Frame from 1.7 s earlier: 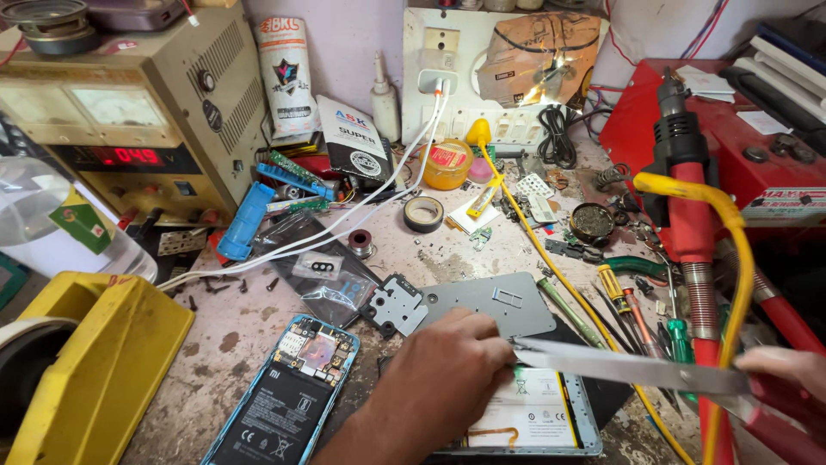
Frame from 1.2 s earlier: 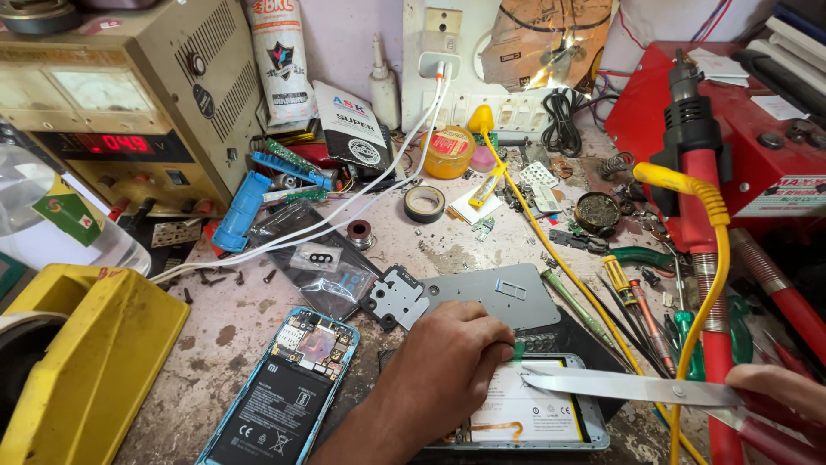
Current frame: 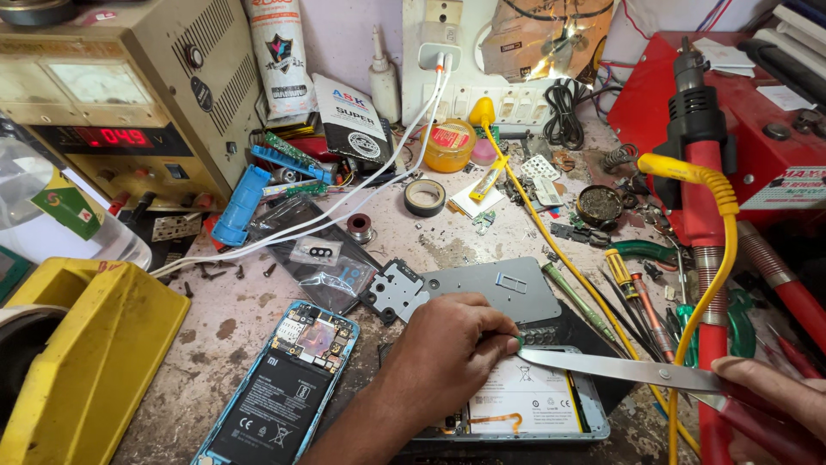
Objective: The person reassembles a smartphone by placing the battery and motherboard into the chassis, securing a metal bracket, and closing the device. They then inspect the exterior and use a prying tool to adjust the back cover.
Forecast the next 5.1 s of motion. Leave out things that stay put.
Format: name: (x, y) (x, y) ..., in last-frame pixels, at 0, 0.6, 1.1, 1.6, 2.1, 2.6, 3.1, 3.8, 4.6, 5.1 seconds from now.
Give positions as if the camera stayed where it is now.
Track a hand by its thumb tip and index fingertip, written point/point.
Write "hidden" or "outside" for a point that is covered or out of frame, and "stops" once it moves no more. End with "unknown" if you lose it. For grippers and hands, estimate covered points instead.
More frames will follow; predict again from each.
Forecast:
red-handled scissors: (697, 380) (684, 370) (691, 367) (668, 367) (792, 364) (765, 340) (619, 265) (557, 271) (571, 268) (571, 268)
small green plastic tab: (520, 341) (520, 346) (518, 339) (516, 332) (419, 294) (326, 257) (318, 276) stops
left hand: (514, 348)/(512, 340) (511, 347)/(511, 338) (509, 340)/(507, 332) (507, 333)/(505, 326) (430, 273)/(436, 256) (324, 255)/(321, 234) (449, 310)/(449, 293) (496, 411)/(505, 368) (410, 287)/(402, 283) (417, 295)/(411, 289)
right hand: (732, 427)/(722, 362) (727, 440)/(709, 359) (728, 447)/(709, 351) (718, 423)/(696, 352) (733, 407)/(733, 342) (747, 404)/(766, 346) (652, 316)/(650, 277) (585, 321)/(570, 291) (604, 424)/(547, 354) (571, 419)/(512, 353)

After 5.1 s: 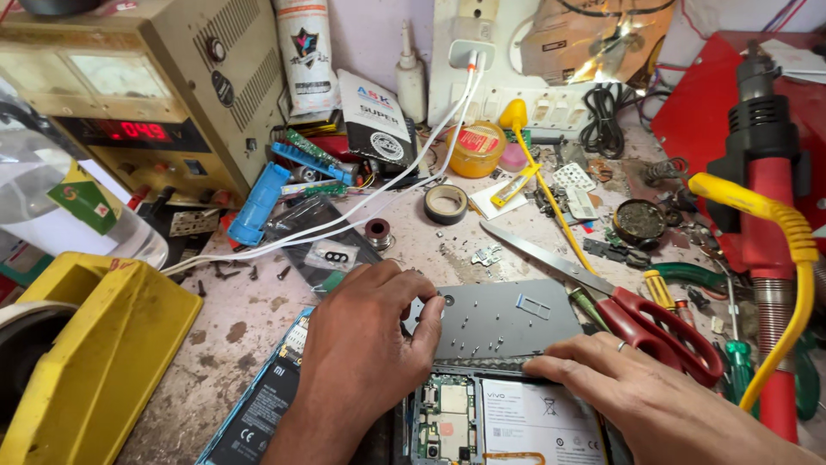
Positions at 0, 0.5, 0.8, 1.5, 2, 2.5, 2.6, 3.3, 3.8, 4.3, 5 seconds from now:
left hand: (434, 306)/(428, 299) (437, 305)/(430, 300) (441, 334)/(435, 320) (383, 375)/(398, 346) (407, 392)/(421, 366) (408, 389)/(426, 366) (409, 385)/(430, 362) (426, 328)/(441, 312) (404, 392)/(412, 379) (403, 392)/(413, 377) (401, 329)/(433, 306)
right hand: (591, 446)/(530, 370) (588, 446)/(530, 365) (592, 444)/(530, 357) outside/(512, 342) outside/(505, 360) outside/(500, 363) outside/(500, 363) outside/(498, 363) outside/(495, 368) (532, 463)/(495, 382) (526, 451)/(500, 391)

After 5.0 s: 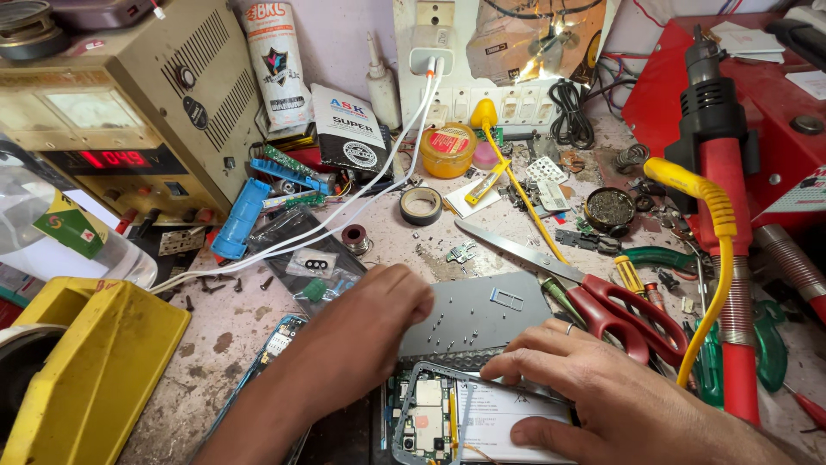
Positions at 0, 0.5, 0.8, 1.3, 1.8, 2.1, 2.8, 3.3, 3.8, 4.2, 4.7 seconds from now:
opened Vivo smartphone with white battery: (485, 416) (487, 416) (492, 410) (503, 412) (507, 413) (506, 411) (498, 408) (495, 414) (496, 421) stops
black and silver metal bracket: (391, 306) (391, 306) (391, 306) (391, 306) (391, 306) (391, 306) (382, 296) (368, 393) (425, 417) (433, 425) (435, 421)
left hand: (389, 331)/(418, 306) (413, 341)/(420, 263) (392, 434)/(357, 359) outside/(383, 369) (436, 459)/(403, 372) (438, 464)/(402, 371) (387, 300)/(366, 238) (367, 406)/(368, 330) (391, 464)/(405, 360) outside/(421, 373) outside/(415, 363)
right hand: (516, 442)/(490, 385) (550, 461)/(494, 364) (568, 421)/(508, 351) (584, 421)/(511, 341) (585, 436)/(516, 332) (580, 441)/(514, 332) (554, 458)/(497, 337) (551, 464)/(494, 352) outside/(489, 361) outside/(490, 357) outside/(495, 355)

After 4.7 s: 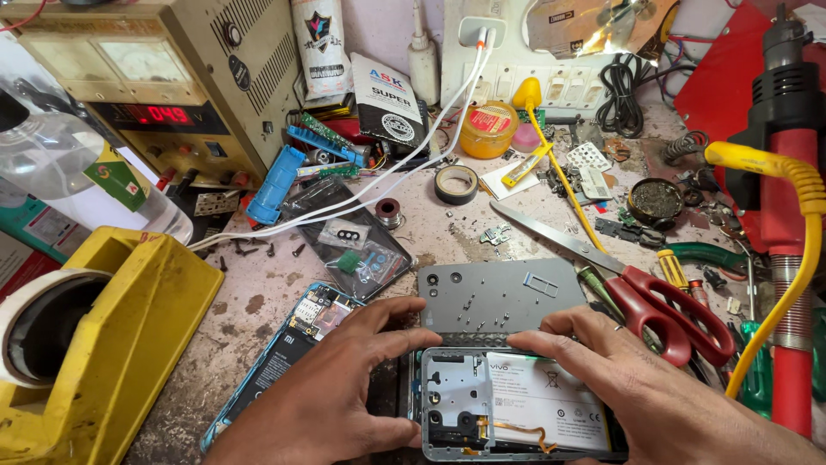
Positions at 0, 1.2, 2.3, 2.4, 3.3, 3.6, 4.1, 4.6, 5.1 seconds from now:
black and silver metal bracket: (456, 398) (454, 393) (455, 392) (456, 392) (454, 388) (456, 388) (458, 391) (458, 381) (445, 382)
left hand: (412, 446)/(434, 341) (459, 419)/(441, 306) (451, 406)/(415, 267) (454, 407)/(419, 266) (437, 396)/(420, 301) (441, 420)/(443, 334) (420, 415)/(431, 330) (468, 447)/(483, 410) (431, 447)/(444, 404)
right hand: outside/(514, 341) outside/(519, 338) (572, 464)/(528, 347) outside/(526, 344) outside/(522, 343) (577, 462)/(524, 341) (591, 439)/(531, 346) (588, 427)/(527, 347) (571, 464)/(516, 338)

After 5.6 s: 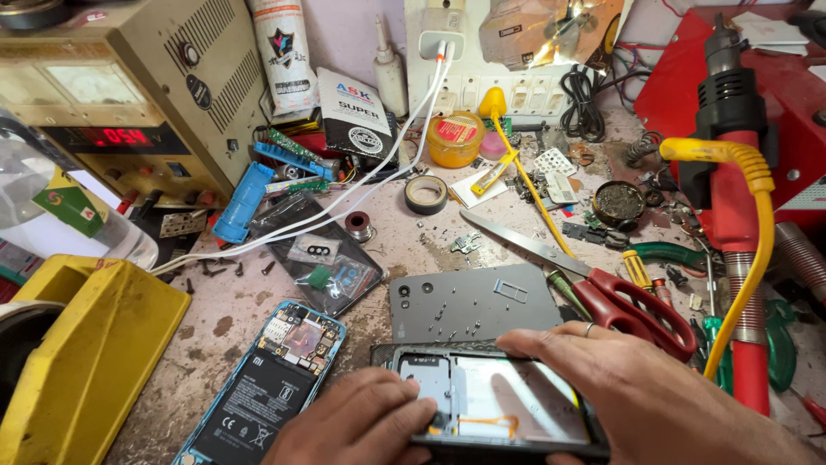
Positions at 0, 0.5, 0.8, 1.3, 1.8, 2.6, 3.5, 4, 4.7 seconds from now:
opened Vivo smartphone with white battery: (490, 400) (505, 372) (500, 351) (500, 341) (499, 336) (505, 346) (496, 343) (484, 344) (513, 355)
left hand: (422, 454)/(424, 404) (420, 383)/(420, 349) (421, 367)/(414, 335) (414, 356)/(417, 331) (421, 355)/(424, 316) (486, 360)/(479, 334) (469, 359)/(458, 328) (441, 356)/(428, 328) (426, 347)/(422, 325)
right hand: (557, 454)/(506, 344) (562, 410)/(519, 355) (565, 383)/(536, 344) (572, 367)/(548, 337) (548, 368)/(544, 324) (546, 373)/(550, 335) (549, 367)/(555, 318) (567, 369)/(586, 337) (614, 371)/(598, 337)

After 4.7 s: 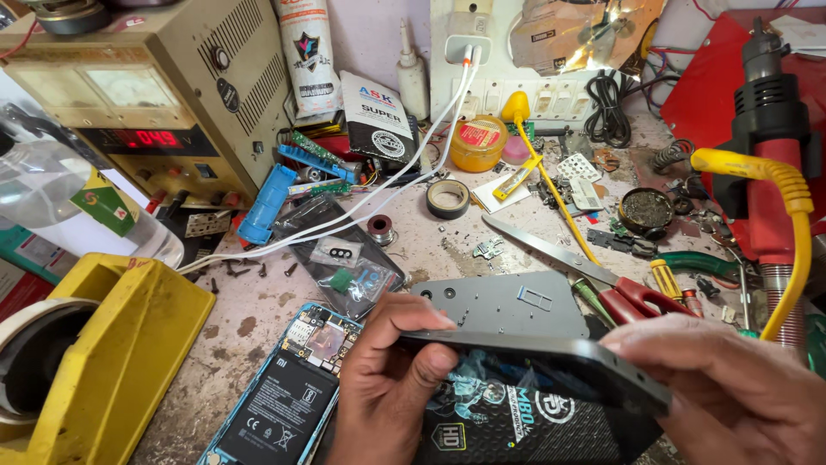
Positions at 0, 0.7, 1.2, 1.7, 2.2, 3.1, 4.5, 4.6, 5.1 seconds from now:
opened Vivo smartphone with white battery: (536, 363) (557, 372) (565, 387) (574, 390) (591, 387) (583, 386) (516, 376) (517, 391) (525, 385)
left hand: (447, 352)/(443, 329) (537, 414)/(502, 324) (564, 427)/(546, 387) (590, 427)/(566, 394) (631, 403)/(608, 370) (626, 424)/(609, 397) (451, 383)/(440, 355) (488, 405)/(463, 364) (493, 397)/(474, 379)
right hand: (641, 382)/(624, 346) (646, 397)/(656, 342) (629, 422)/(636, 369) (619, 426)/(634, 378) (626, 405)/(649, 368) (625, 426)/(646, 392) (565, 397)/(569, 352) (551, 404)/(552, 366) (541, 412)/(553, 350)

